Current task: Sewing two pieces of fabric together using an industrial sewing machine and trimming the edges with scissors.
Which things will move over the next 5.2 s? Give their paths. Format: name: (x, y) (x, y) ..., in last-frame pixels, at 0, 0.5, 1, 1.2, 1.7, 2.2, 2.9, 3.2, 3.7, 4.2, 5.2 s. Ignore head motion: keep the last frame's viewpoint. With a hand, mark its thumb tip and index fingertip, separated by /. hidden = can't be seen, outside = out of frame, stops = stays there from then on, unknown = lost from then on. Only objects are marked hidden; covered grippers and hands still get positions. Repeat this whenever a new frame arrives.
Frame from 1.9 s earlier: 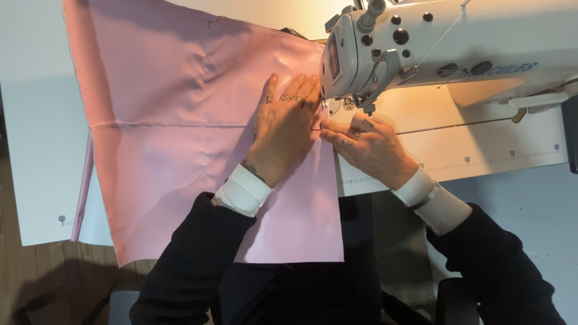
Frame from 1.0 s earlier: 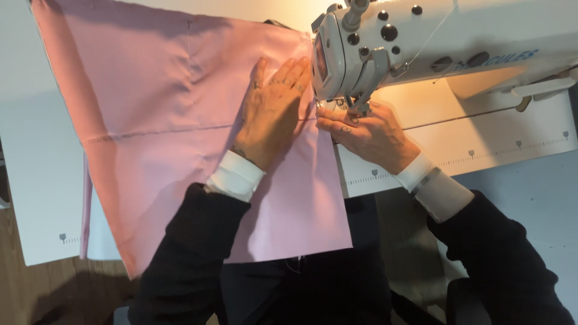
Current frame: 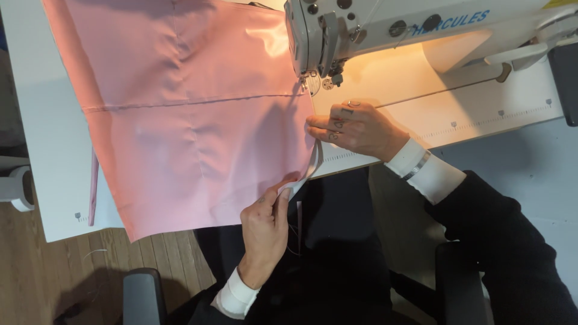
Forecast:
pink satin fabric with pale backing layer: (183, 102) (184, 110) (187, 111) (190, 112) (183, 112) (181, 115) (186, 112) (186, 109) (196, 107) (193, 98) (184, 82)
left hand: (287, 189)/(290, 177) (288, 200)/(292, 186) (305, 211)/(314, 187) (306, 214)/(313, 187) (316, 212)/(317, 185) (317, 196)/(314, 188) (319, 191)/(313, 186) (283, 38)/(285, 22) (304, 21)/(295, 16) (291, 36)/(287, 14) (293, 13)/outside
right hand: (333, 122)/(311, 126) (330, 170)/(320, 168) (337, 184)/(329, 179) (336, 184)/(326, 179) (333, 187)/(330, 182) (332, 181)/(327, 180) (328, 178)/(317, 175) (327, 175)/(315, 173) (334, 172)/(320, 167) (327, 164)/(316, 160) (320, 144)/(311, 138)

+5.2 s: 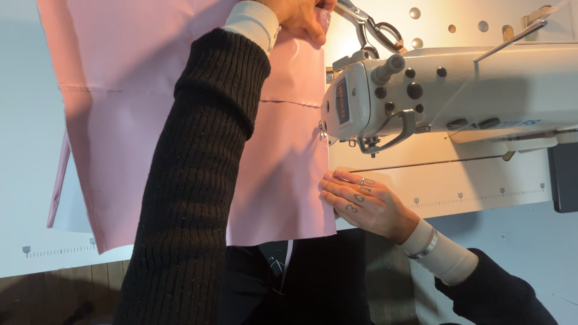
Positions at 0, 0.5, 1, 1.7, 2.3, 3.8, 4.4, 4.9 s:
pink satin fabric with pale backing layer: (191, 96) (186, 81) (194, 83) (196, 104) (197, 104) (194, 92) (189, 78) (188, 75)
right hand: (330, 196)/(323, 190) (333, 190)/(323, 182) (331, 182)/(327, 180) (335, 190)/(334, 175) (341, 211)/(334, 204) (341, 205)/(334, 205) (341, 204)/(334, 198) (338, 194)/(333, 189)

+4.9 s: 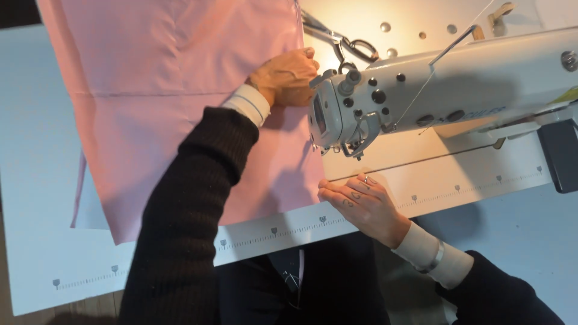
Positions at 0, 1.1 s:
pink satin fabric with pale backing layer: (179, 95) (180, 70)
left hand: (314, 80)/(293, 85) (326, 76)/(291, 62)
right hand: (330, 194)/(323, 188) (329, 185)/(321, 171)

